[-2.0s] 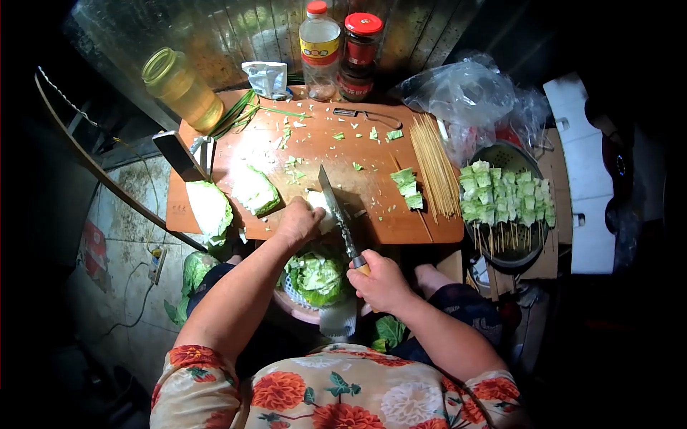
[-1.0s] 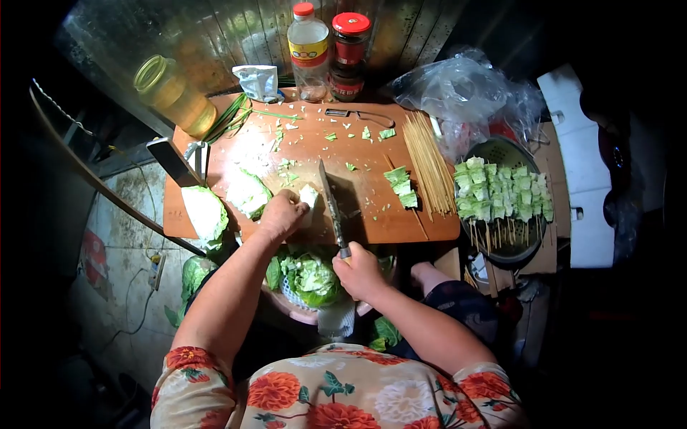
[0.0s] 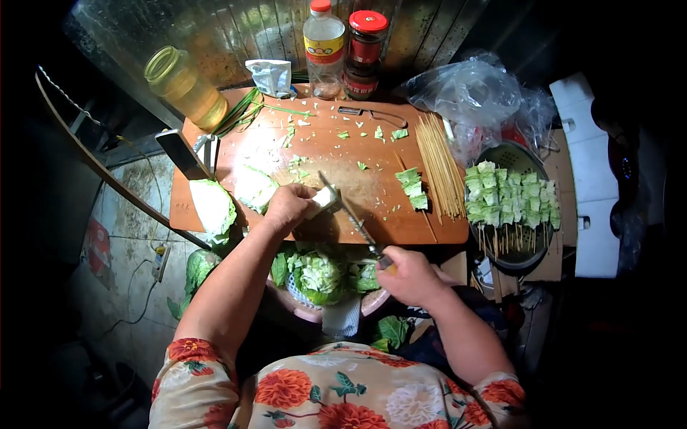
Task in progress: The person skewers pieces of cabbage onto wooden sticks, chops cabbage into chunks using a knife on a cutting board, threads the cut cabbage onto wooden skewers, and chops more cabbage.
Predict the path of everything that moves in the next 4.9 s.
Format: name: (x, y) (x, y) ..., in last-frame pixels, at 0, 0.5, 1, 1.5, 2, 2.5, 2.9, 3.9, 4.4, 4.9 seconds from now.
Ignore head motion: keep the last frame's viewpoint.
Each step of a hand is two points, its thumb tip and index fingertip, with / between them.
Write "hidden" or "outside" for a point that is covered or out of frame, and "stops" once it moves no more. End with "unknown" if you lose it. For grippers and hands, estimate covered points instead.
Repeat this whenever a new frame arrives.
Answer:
cleaver with wooden handle: (353, 219) (337, 220) (333, 212) (331, 212) (330, 223) (323, 221) (336, 267) (339, 291) stops
wooden skewer with several cabbage pieces: (413, 190) (413, 190) (413, 190) (413, 190) (413, 190) (413, 190) (413, 190) (412, 188) (407, 175) (335, 208)
pale cabbage chunk: (318, 203) (314, 205) (315, 204) (308, 208) (307, 208) (302, 211) (254, 169) (336, 182) (312, 167) (283, 150)
left hand: (316, 205)/(315, 199) (311, 201)/(308, 200) (313, 206)/(306, 201) (308, 210)/(300, 208) (310, 209)/(304, 208) (312, 216)/(304, 211) (252, 171)/(251, 167) (334, 190)/(328, 170) (308, 170)/(306, 158) (281, 157)/(279, 142)
right hand: (380, 272)/(384, 265) (363, 272)/(371, 268) (357, 256)/(363, 254) (355, 262)/(363, 258) (359, 268)/(367, 264) (349, 261)/(355, 258) (375, 299)/(376, 288) (419, 218)/(430, 215) (414, 209)/(421, 210) (365, 247)/(374, 245)

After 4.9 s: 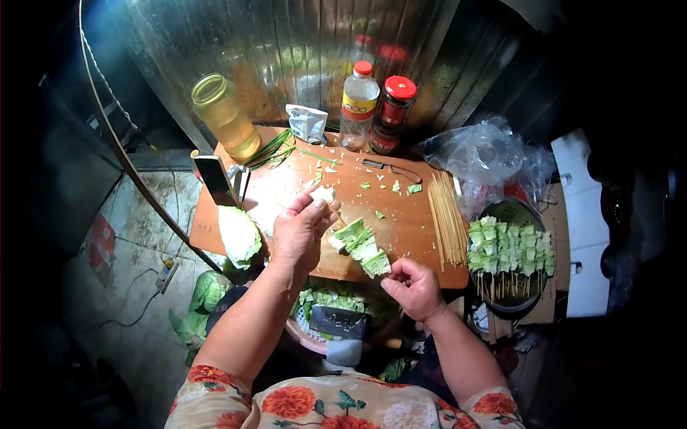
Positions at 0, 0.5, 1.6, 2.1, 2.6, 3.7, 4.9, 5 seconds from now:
wooden skewer with several cabbage pieces: (363, 249) (363, 255) (387, 241) (367, 252) (359, 251) (367, 251) (348, 241) (347, 242)
pale cabbage chunk: (322, 195) (331, 199) (371, 211) (348, 226) (342, 227) (356, 221) (340, 217) (340, 216)
white cabbage chunk: hidden hidden (344, 237) (330, 207) (323, 197) (349, 206) (334, 202) (335, 202)
left hand: (321, 201)/(318, 187) (332, 207)/(326, 190) (338, 243)/(331, 235) (325, 209)/(322, 201) (319, 202)/(314, 189) (340, 206)/(337, 196) (326, 202)/(327, 195) (328, 202)/(328, 195)
right hand: (384, 283)/(391, 283) (379, 290)/(386, 292) (395, 279)/(400, 281) (381, 289)/(388, 289) (376, 290)/(383, 291) (377, 294)/(384, 292) (352, 278)/(347, 287) (351, 276)/(346, 285)

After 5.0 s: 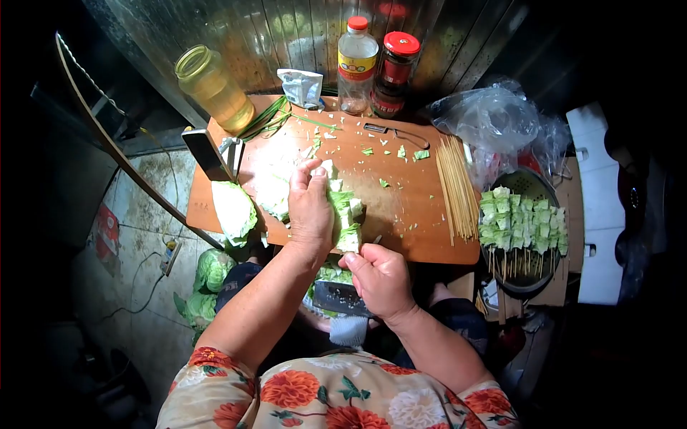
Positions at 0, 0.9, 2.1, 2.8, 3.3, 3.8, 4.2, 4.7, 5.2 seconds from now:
cleaver with wooden handle: (347, 300) (347, 300) (356, 302) (322, 214) (340, 212) (334, 208) (356, 198) (372, 187) (337, 200)
wooden skewer with several cabbage pieces: (343, 216) (360, 212) (252, 168) (316, 186) (307, 192) (315, 190) (306, 187) (325, 187) (308, 183)
pale cabbage chunk: (335, 187) (351, 183) (233, 151) hidden hidden hidden (290, 172) (309, 164) hidden
white cabbage chunk: (327, 171) (338, 164) (220, 140) (251, 158) (274, 170) (283, 174) (273, 163) (299, 151) (286, 147)
left hand: (321, 171)/(323, 162) (335, 190)/(328, 164) (257, 172)/(243, 144) (324, 195)/(313, 179) (315, 198)/(300, 172) (329, 203)/(317, 179) (303, 198)/(298, 165) (313, 201)/(317, 164) (325, 194)/(318, 168)
right hand: (349, 254)/(343, 264) (367, 263)/(363, 265) (389, 315)/(393, 305) (364, 272)/(370, 258) (376, 268)/(382, 258) (369, 269)/(375, 257) (372, 260)/(379, 255) (371, 261)/(377, 256) (374, 260)/(385, 253)

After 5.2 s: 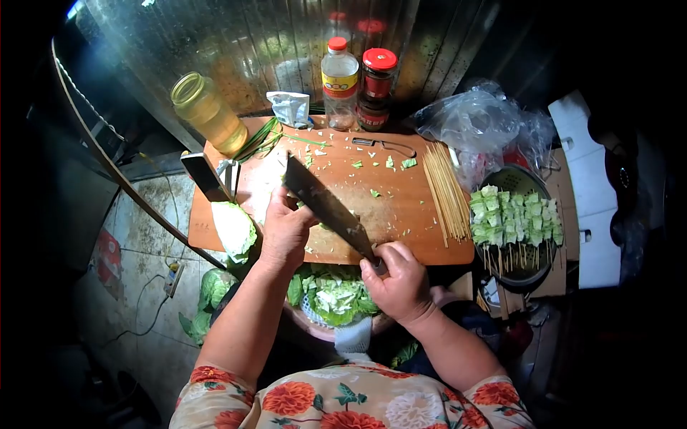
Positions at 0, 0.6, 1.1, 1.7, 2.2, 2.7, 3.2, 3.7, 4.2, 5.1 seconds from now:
cleaver with wooden handle: (330, 211) (322, 221) (349, 220) (342, 298) (352, 302) stops
wooden skewer with several cabbage pieces: (302, 196) (316, 195) (282, 191) (277, 196) (318, 207) (411, 201) (531, 221) stops
pale cabbage chunk: hidden hidden (265, 182) (266, 175) (308, 189) (397, 176) hidden hidden hidden hidden
white cabbage chunk: (279, 164) (262, 167) (248, 170) (257, 154) (300, 172) (392, 163) hidden hidden hidden hidden
left hand: (318, 205)/(309, 182) (326, 202)/(319, 192) (283, 194)/(270, 169) (268, 199)/(277, 167) (318, 211)/(320, 185) (372, 224)/(362, 198) (373, 236)/(373, 218) (384, 238)/(381, 220) (341, 208)/(336, 196) (362, 228)/(353, 213)
right hand: (368, 263)/(377, 256) (366, 269)/(374, 259) (376, 265)/(385, 263) (369, 315)/(369, 311) (364, 270)/(361, 259) (428, 263)/(427, 260) (528, 258)/(528, 259) (534, 253)/(534, 255) (498, 241)/(503, 235) (439, 218)/(442, 226)

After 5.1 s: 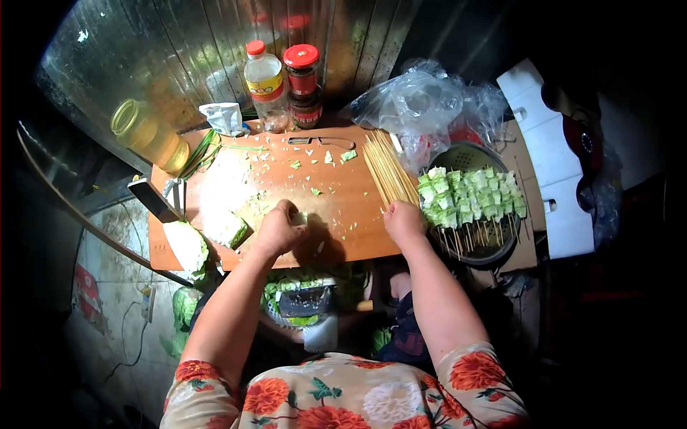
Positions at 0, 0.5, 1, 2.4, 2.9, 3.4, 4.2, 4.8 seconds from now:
pale green cabbage chunk: (298, 219) (280, 205) (239, 184) (227, 184) (239, 181) (265, 198) (302, 223) (368, 217)
thin wooden skewer: hidden hidden (283, 225) (260, 224) (260, 218) (280, 222) (285, 206) (361, 207)
left hand: (305, 229)/(294, 215) (286, 214)/(279, 195) (243, 191)/(243, 178) (231, 192)/(222, 172) (242, 197)/(232, 170) (269, 209)/(262, 183) (300, 238)/(293, 207) (216, 225)/(211, 210)
right hand: (385, 208)/(390, 216) (388, 213)/(399, 213) (322, 256)/(323, 258) (299, 263)/(295, 258) (295, 260)/(287, 259) (300, 249)/(289, 255) (312, 237)/(306, 246) (376, 233)/(378, 225)

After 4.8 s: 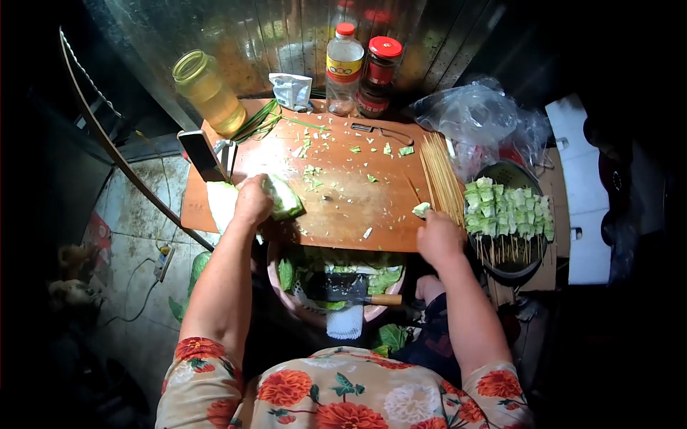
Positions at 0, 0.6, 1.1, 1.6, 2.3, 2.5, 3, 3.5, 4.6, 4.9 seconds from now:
cleaver with wooden handle: (345, 290) (344, 287) (368, 256) (322, 235) (321, 236) (323, 230) (311, 215) (326, 201) (363, 202) (355, 198)
cabbage wedge: (280, 197) (310, 215) (312, 215) (314, 216) (314, 215) (314, 215) (316, 214) (323, 209) (349, 187) (347, 189)
left hand: (266, 193)/(262, 176) (298, 215)/(288, 200) (302, 218)/(291, 204) (301, 214)/(294, 203) (304, 210)/(294, 203) (304, 210)/(294, 200) (303, 214)/(294, 201) (306, 204)/(312, 189) (338, 197)/(340, 185) (334, 204)/(337, 187)
right hand: (427, 227)/(429, 221) (383, 300)/(383, 294) (411, 285)/(406, 279) (348, 281)/(357, 276) (342, 286)/(356, 280) (349, 278)/(360, 273) (327, 259)/(337, 254) (343, 253)/(353, 247) (378, 244)/(388, 245) (370, 244)/(378, 241)

